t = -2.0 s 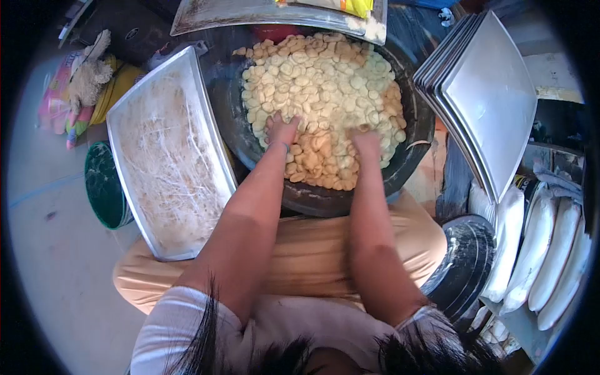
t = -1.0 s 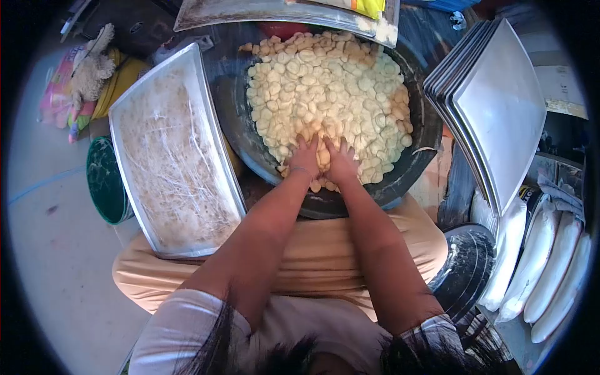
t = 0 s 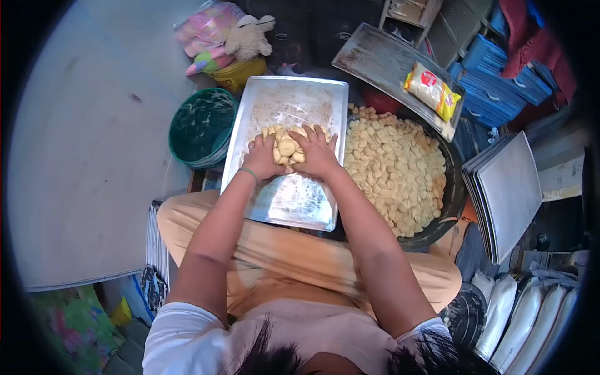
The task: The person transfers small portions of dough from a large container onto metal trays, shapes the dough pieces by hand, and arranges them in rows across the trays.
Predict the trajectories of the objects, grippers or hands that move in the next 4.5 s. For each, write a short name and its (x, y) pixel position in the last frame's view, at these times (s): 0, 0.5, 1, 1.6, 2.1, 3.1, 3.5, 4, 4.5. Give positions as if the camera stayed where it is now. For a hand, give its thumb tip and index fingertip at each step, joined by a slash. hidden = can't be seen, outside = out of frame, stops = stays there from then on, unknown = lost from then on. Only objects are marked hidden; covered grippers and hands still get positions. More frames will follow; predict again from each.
bunch of dough pieces: (289, 147) (291, 160) stops
dough piece: hidden (251, 115) hidden hidden hidden hidden (264, 81) stops
dough piece: hidden hidden hidden (279, 85) (297, 85) (280, 83) stops
dough piece: hidden hidden hidden (299, 88) (316, 88) (294, 83) stops
dough piece: hidden hidden hidden (294, 104) (297, 104) (310, 86) stops
dough piece: hidden hidden hidden (271, 108) (271, 108) (271, 108) (271, 105) (264, 91) (263, 90)
left hand: (284, 168)/(271, 139) (250, 119)/(256, 108) (264, 90)/(268, 83) (274, 92)/(277, 80) (288, 88)/(292, 81) (270, 87)/(276, 78) (266, 107)/(274, 99) (260, 92)/(264, 87) (277, 98)/(281, 89)
right hand: (296, 167)/(294, 134) (267, 148)/(267, 135) (280, 97)/(280, 88) (288, 93)/(293, 80) (313, 92)/(316, 84) (309, 94)/(309, 81) (291, 121)/(290, 108) (281, 100)/(287, 90) (291, 108)/(297, 96)

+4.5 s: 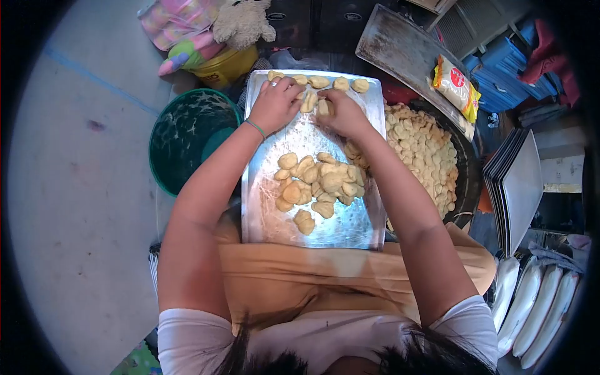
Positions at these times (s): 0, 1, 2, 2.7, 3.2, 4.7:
left hand: (300, 103)/(305, 90) (345, 110)/(346, 98) (271, 118)/(272, 101) (300, 120)/(311, 107) (317, 123)/(327, 118) (278, 131)/(284, 120)
right hand: (319, 116)/(325, 99) (363, 108)/(366, 98) (297, 160)/(297, 151) (319, 124)/(320, 107) (343, 124)/(353, 115) (322, 120)/(317, 113)

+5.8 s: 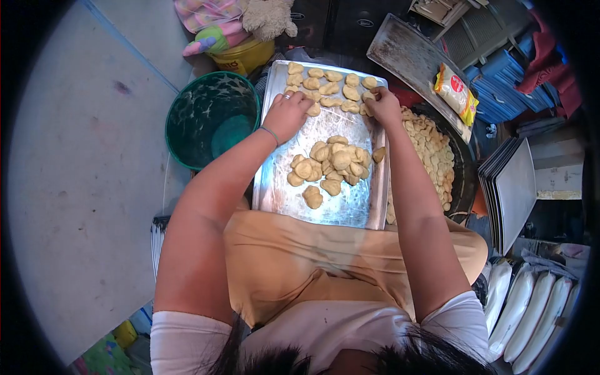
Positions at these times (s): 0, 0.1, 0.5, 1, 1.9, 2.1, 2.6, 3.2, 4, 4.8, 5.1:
left hand: (303, 116)/(310, 104) (301, 115)/(307, 103) (289, 113)/(295, 105) (305, 124)/(315, 115) (334, 129)/(344, 122) (341, 128)/(351, 120) (292, 137)/(296, 131) (285, 122)/(290, 111) (321, 135)/(325, 133) (342, 147)/(352, 138) (319, 176)/(318, 155)
right hand: (366, 100)/(372, 92) (366, 97)/(369, 91) (322, 115)/(320, 104) (334, 113)/(336, 109) (368, 121)/(370, 115) (361, 137)/(363, 124) (351, 136)/(355, 124) (316, 127)/(320, 117) (347, 141)/(349, 128) (369, 139)/(374, 130) (358, 166)/(365, 154)

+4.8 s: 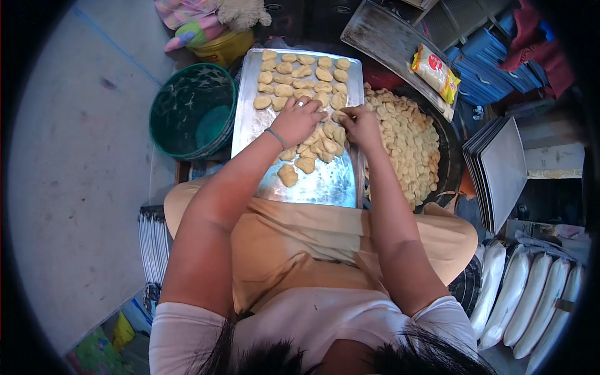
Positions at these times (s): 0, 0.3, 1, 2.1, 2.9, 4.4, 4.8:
left hand: (315, 125)/(325, 116) (292, 153)/(291, 133) (260, 128)/(256, 115) (296, 125)/(300, 115) (312, 131)/(317, 128) (264, 132)/(261, 112) (261, 120)/(253, 101)
right hand: (342, 116)/(347, 108) (330, 142)/(338, 131) (334, 119)/(335, 110) (324, 126)/(329, 124) (336, 134)/(341, 131) (297, 126)/(291, 117) (262, 102)/(260, 82)

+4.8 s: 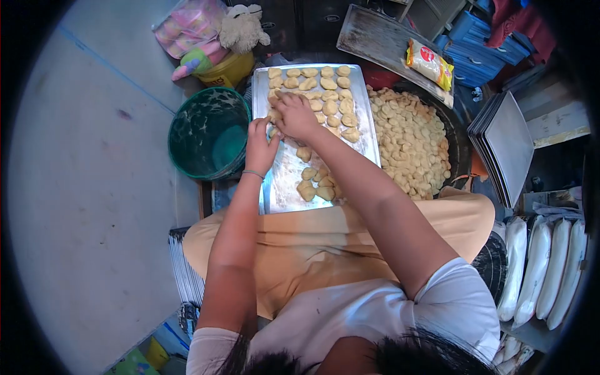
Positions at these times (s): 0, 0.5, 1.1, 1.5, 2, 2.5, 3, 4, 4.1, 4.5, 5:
left hand: (278, 134)/(269, 117) (280, 137)/(274, 126) (280, 137)/(276, 129) (280, 141)/(273, 128) (279, 143)/(271, 133) (280, 151)/(279, 142) (293, 152)/(298, 144) (313, 147)/(314, 142) (315, 146)/(315, 141) (313, 182)/(311, 173) (341, 154)/(338, 145)
right hand: (277, 117)/(271, 99) (277, 99)/(270, 92) (274, 90)/(272, 81) (280, 105)/(279, 94) (300, 136)/(298, 124) (316, 149)/(317, 137) (333, 164)/(330, 156) (351, 144)/(352, 136) (353, 142)/(353, 136) (335, 172)/(328, 157) (356, 169)/(356, 159)

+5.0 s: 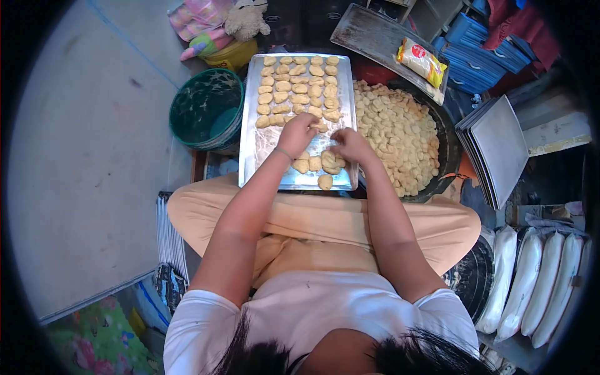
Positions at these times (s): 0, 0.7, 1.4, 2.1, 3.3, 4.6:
left hand: (317, 130)/(316, 122) (306, 135)/(308, 128) (257, 135)/(252, 127) (254, 133)/(252, 131) (292, 140)/(294, 132) (263, 156)/(266, 147)
right hand: (333, 147)/(334, 139) (335, 139)/(334, 127) (286, 156)/(289, 139) (295, 125)/(296, 114) (318, 171)/(319, 156) (324, 155)/(326, 146)

